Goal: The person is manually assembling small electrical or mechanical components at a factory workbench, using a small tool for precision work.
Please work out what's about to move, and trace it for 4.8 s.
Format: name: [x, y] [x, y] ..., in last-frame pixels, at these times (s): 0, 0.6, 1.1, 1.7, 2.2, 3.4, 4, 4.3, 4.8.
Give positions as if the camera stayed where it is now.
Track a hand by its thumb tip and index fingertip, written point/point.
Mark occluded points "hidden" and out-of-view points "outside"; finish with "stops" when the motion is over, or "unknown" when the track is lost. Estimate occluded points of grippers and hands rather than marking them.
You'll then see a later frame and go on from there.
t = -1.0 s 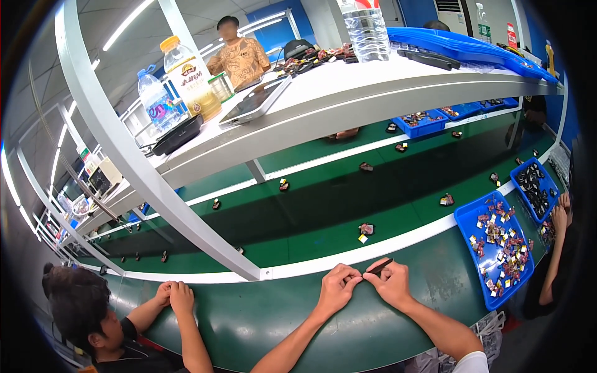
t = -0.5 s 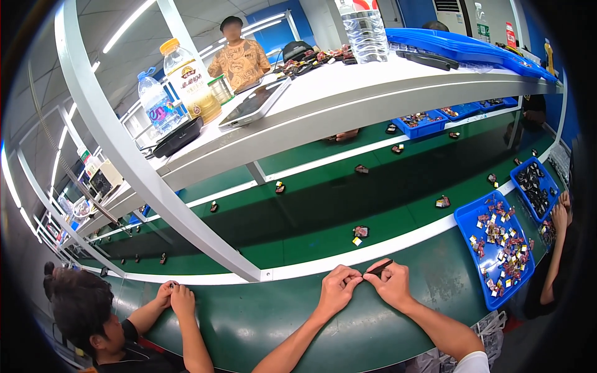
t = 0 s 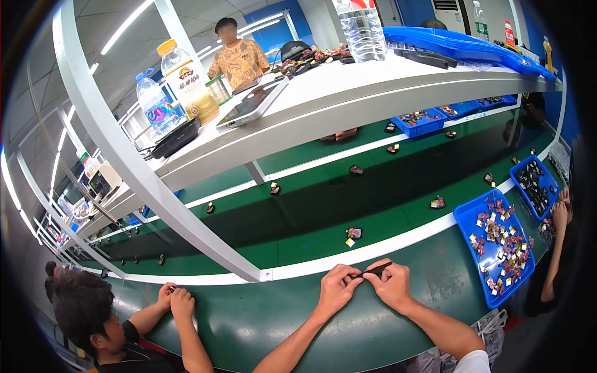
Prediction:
left hand: [360, 277]/[358, 272] [359, 278]/[358, 271] [360, 278]/[359, 271] [354, 278]/[357, 268] [351, 275]/[356, 268] [352, 274]/[356, 268] [353, 276]/[357, 269] [345, 268]/[348, 264] [351, 250]/[354, 251]
right hand: [367, 274]/[372, 271] [364, 276]/[370, 274] [366, 276]/[373, 276] [368, 274]/[374, 272] [369, 273]/[381, 280] [370, 274]/[376, 271] [372, 275]/[387, 283] [369, 269]/[376, 265] [369, 267]/[376, 263]

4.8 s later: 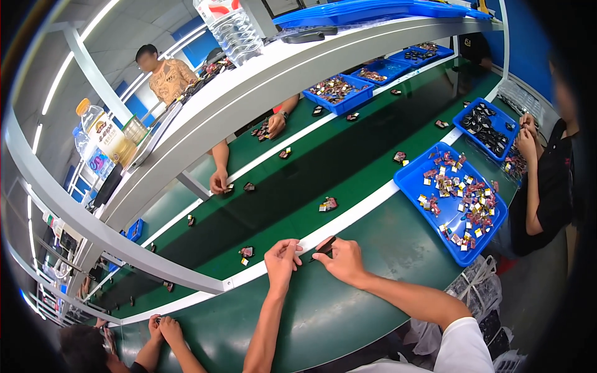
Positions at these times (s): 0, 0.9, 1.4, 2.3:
small black component with circuit board and yellow-tipped batteries: [328, 204] [328, 204] [314, 206] [306, 210]
left hand: [294, 241]/[299, 242] [311, 214]/[313, 214] [309, 200]/[309, 206] [304, 208]/[300, 214]

